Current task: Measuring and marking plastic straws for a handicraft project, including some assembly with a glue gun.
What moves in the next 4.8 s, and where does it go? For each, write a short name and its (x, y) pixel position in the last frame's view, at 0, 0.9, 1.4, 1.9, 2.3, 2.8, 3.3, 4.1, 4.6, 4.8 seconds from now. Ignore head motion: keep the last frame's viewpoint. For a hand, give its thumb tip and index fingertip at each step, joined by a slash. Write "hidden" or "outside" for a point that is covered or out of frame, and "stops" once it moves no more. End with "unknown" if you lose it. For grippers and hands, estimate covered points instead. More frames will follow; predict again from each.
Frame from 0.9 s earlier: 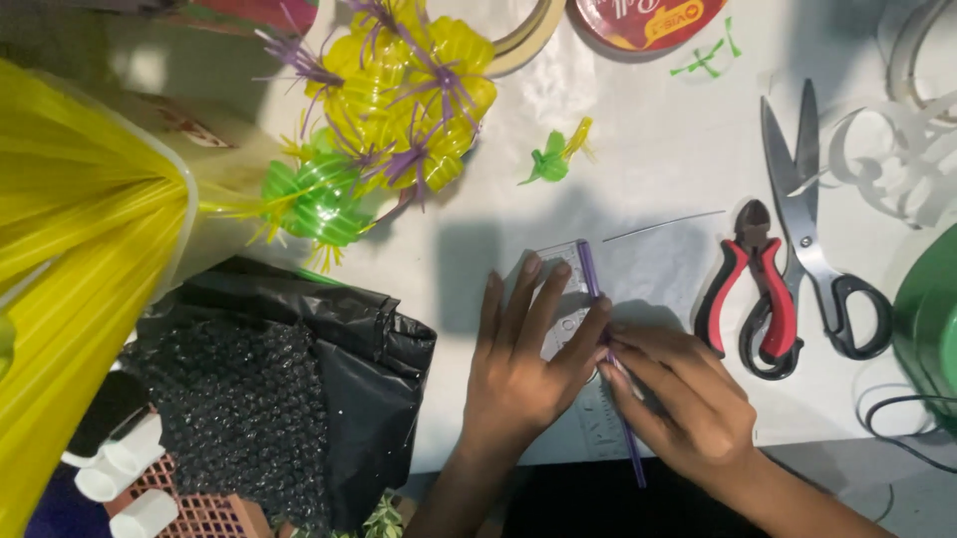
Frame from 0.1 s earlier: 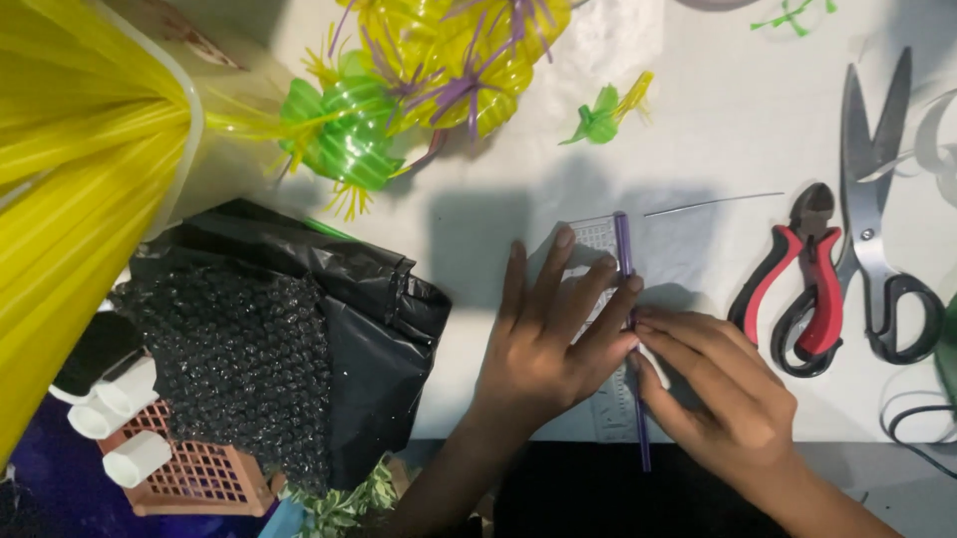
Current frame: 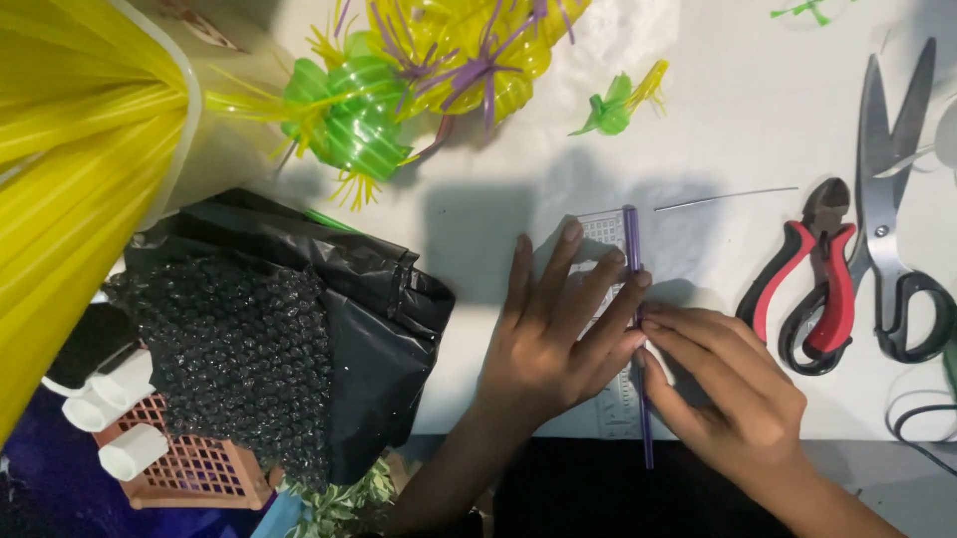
right hand: (643, 351)/(648, 328) (638, 354)/(646, 332) (642, 341)/(644, 326) (641, 342)/(645, 326) (643, 340)/(649, 323) (645, 357)/(650, 326) (645, 353)/(649, 326) (765, 302)/(762, 266) unknown

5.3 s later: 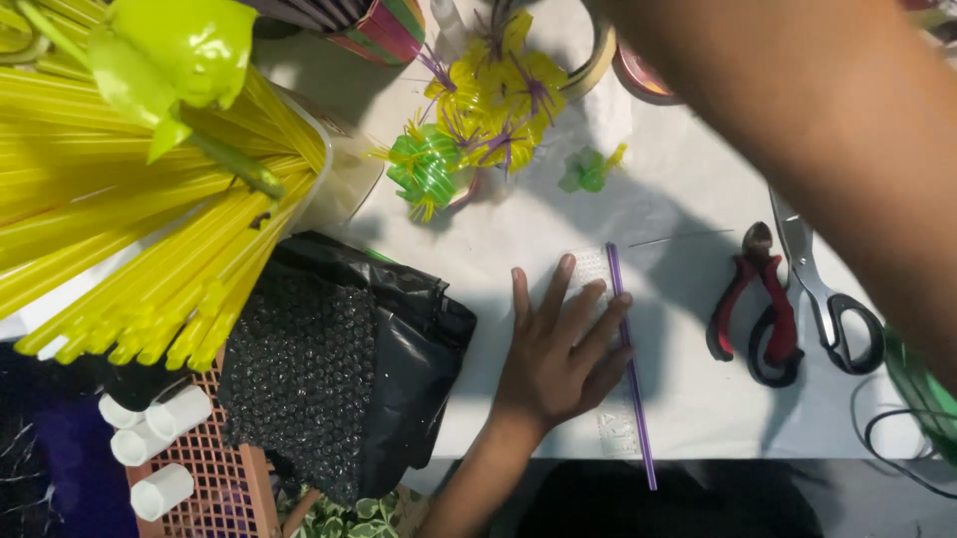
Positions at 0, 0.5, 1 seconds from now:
white marker pen: hidden (775, 305) (708, 350)
left hand: (631, 352)/(633, 297) (650, 376)/(632, 307) (631, 351)/(631, 300)
right hand: (836, 87)/(852, 82) (843, 292)/(834, 262) (666, 348)/(675, 337)

